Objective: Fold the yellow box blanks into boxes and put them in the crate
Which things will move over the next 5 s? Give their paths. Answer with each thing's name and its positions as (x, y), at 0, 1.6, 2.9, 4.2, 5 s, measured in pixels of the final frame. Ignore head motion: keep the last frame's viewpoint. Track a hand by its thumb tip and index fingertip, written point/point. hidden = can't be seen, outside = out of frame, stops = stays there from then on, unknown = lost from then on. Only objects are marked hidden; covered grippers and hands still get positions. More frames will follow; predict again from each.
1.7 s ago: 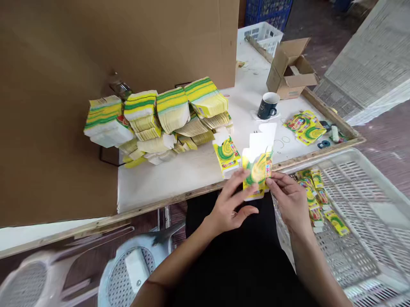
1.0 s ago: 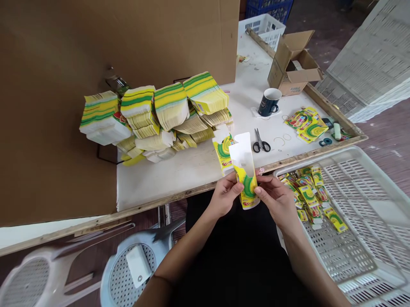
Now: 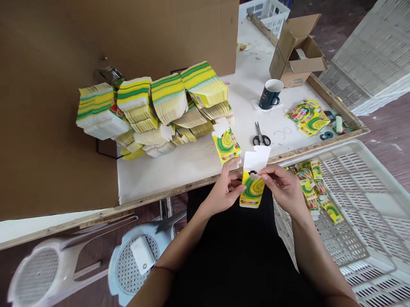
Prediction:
yellow box blank: (226, 142) (225, 140) (232, 163) (249, 179) (250, 180)
left hand: (251, 188)/(244, 161) (241, 165)/(236, 145) (234, 174)/(243, 168) (250, 184)/(251, 169) (253, 182)/(249, 163)
right hand: (261, 175)/(258, 176) (292, 166)/(295, 156) (244, 174)/(244, 168) (276, 164)/(260, 159) (254, 173)/(255, 160)

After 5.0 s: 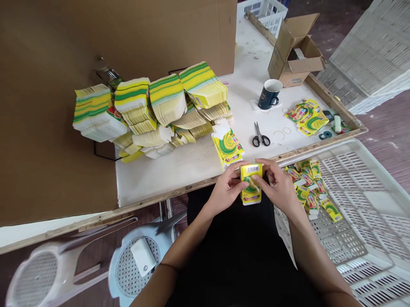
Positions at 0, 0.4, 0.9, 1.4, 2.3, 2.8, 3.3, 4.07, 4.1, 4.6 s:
yellow box blank: (251, 183) (284, 169) hidden hidden hidden hidden hidden hidden hidden hidden
yellow box blank: (227, 144) (227, 144) (231, 144) (245, 156) (241, 162) (251, 182) (253, 181) (257, 185) (257, 185) (257, 189)
left hand: (253, 184)/(250, 164) (252, 174)/(248, 153) (241, 168)/(243, 161) (235, 172)/(226, 153) (242, 169)/(228, 155) (251, 187)/(243, 173) (252, 184)/(251, 168) (259, 189)/(258, 168) (259, 189)/(258, 168) (261, 182)/(263, 174)
right hand: (255, 174)/(255, 161) (289, 167)/(289, 162) (257, 161)/(257, 160) (257, 167)/(259, 162) (247, 172)/(250, 172) (258, 172)/(256, 172) (270, 169)/(262, 164) (262, 172)/(259, 165) (261, 173)/(259, 165) (263, 173)/(262, 172)

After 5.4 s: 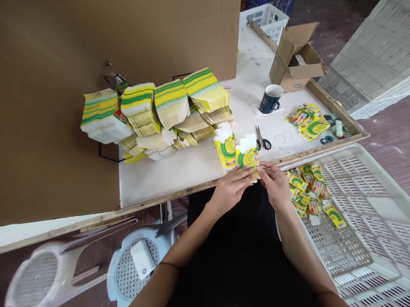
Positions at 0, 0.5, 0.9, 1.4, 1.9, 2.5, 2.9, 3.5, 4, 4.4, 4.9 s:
yellow box blank: (247, 158) (243, 169) (243, 168) (252, 175) (257, 188) (256, 186) (264, 185) hidden hidden hidden hidden
yellow box blank: hidden hidden hidden (228, 147) (228, 147) (228, 147) (228, 147) (253, 158) (245, 174) (244, 170) (250, 179)
left hand: (251, 185)/(261, 176) (241, 180)/(252, 167) (243, 174)/(245, 172) (251, 183)/(245, 163) (257, 191)/(251, 166) (258, 187)/(255, 168) (259, 184)/(259, 168) (253, 188)/(263, 182) (241, 185)/(257, 172) (245, 173)/(248, 170) (252, 184)/(245, 165)
right hand: (258, 167)/(258, 163) (253, 175)/(252, 171) (251, 178)/(251, 180) (258, 176)/(259, 160) (270, 171)/(270, 161) (256, 178)/(259, 169) (275, 174)/(273, 170) (260, 168)/(262, 163) (255, 177)/(255, 173) (252, 176)/(252, 178) (255, 178)/(256, 161)

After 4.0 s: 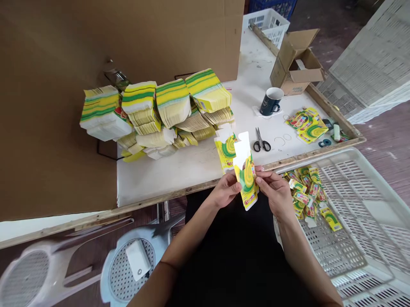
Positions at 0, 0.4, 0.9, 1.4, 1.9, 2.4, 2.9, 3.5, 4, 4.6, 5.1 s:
yellow box blank: (246, 175) (246, 171) (251, 179) (255, 188) (255, 186) (258, 190) hidden hidden hidden hidden hidden
yellow box blank: (226, 148) (226, 148) (226, 148) (226, 148) (226, 148) (226, 148) (232, 148) (249, 165) (245, 166) (256, 179) (261, 184)
left hand: (242, 185)/(257, 173) (246, 174)/(249, 171) (252, 184)/(245, 166) (257, 192)/(249, 164) (257, 187)/(258, 170) (261, 189)/(257, 172) (244, 171)/(238, 151) (242, 176)/(245, 159) (244, 173)/(246, 173) (253, 185)/(249, 167) (257, 191)/(250, 163)
right hand: (256, 178)/(256, 174) (252, 177)/(252, 178) (255, 179)/(257, 162) (264, 175)/(265, 164) (253, 178)/(258, 169) (263, 174)/(259, 170) (299, 169)/(301, 163) (259, 173)/(260, 171) (252, 178)/(251, 177) (263, 177)/(264, 164) (268, 175)/(264, 170)

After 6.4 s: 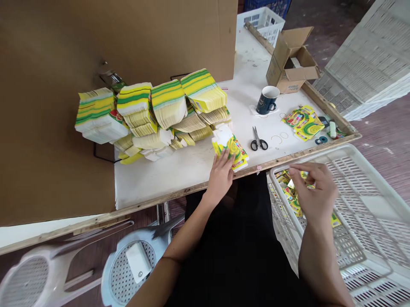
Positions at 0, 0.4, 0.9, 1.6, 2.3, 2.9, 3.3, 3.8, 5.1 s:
yellow box blank: (231, 149) (236, 154) (231, 164) (232, 163) (247, 167) (253, 188) (255, 189) (252, 185) (302, 172)
left hand: (233, 168)/(238, 153) (235, 175)/(240, 157) (230, 172)/(244, 161) (236, 174)/(243, 170) (243, 178)/(235, 157) (249, 191)/(247, 176) (254, 191)/(254, 166) (250, 185)/(253, 166) (242, 174)/(237, 152)
right hand: (289, 169)/(288, 167) (247, 161)/(250, 157) (248, 173)/(246, 167) (245, 175)/(245, 170) (253, 174)/(256, 158) (260, 179)/(257, 179) (268, 173)/(265, 165) (255, 176)/(257, 168) (310, 166)/(312, 160)

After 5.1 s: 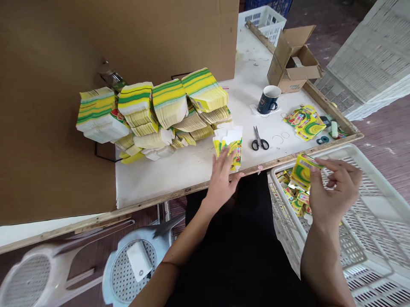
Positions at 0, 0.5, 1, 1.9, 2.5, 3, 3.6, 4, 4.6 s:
yellow box blank: (231, 149) (259, 158) (244, 176) (244, 174) (249, 170) (254, 190) stops
left hand: (243, 174)/(238, 152) (256, 195)/(257, 172) (240, 180)/(250, 172) (244, 175)/(250, 167) (250, 179)/(235, 156) (257, 195)/(249, 179) (260, 198)/(252, 163) (257, 190)/(259, 170) (258, 192)/(256, 171)
right hand: (311, 166)/(313, 160) (261, 167)/(269, 162) (254, 176)/(254, 169) (252, 177)/(251, 169) (253, 176)/(261, 159) (262, 179)/(259, 183) (266, 177)/(263, 174) (259, 182)/(259, 169) (265, 176)/(260, 170)

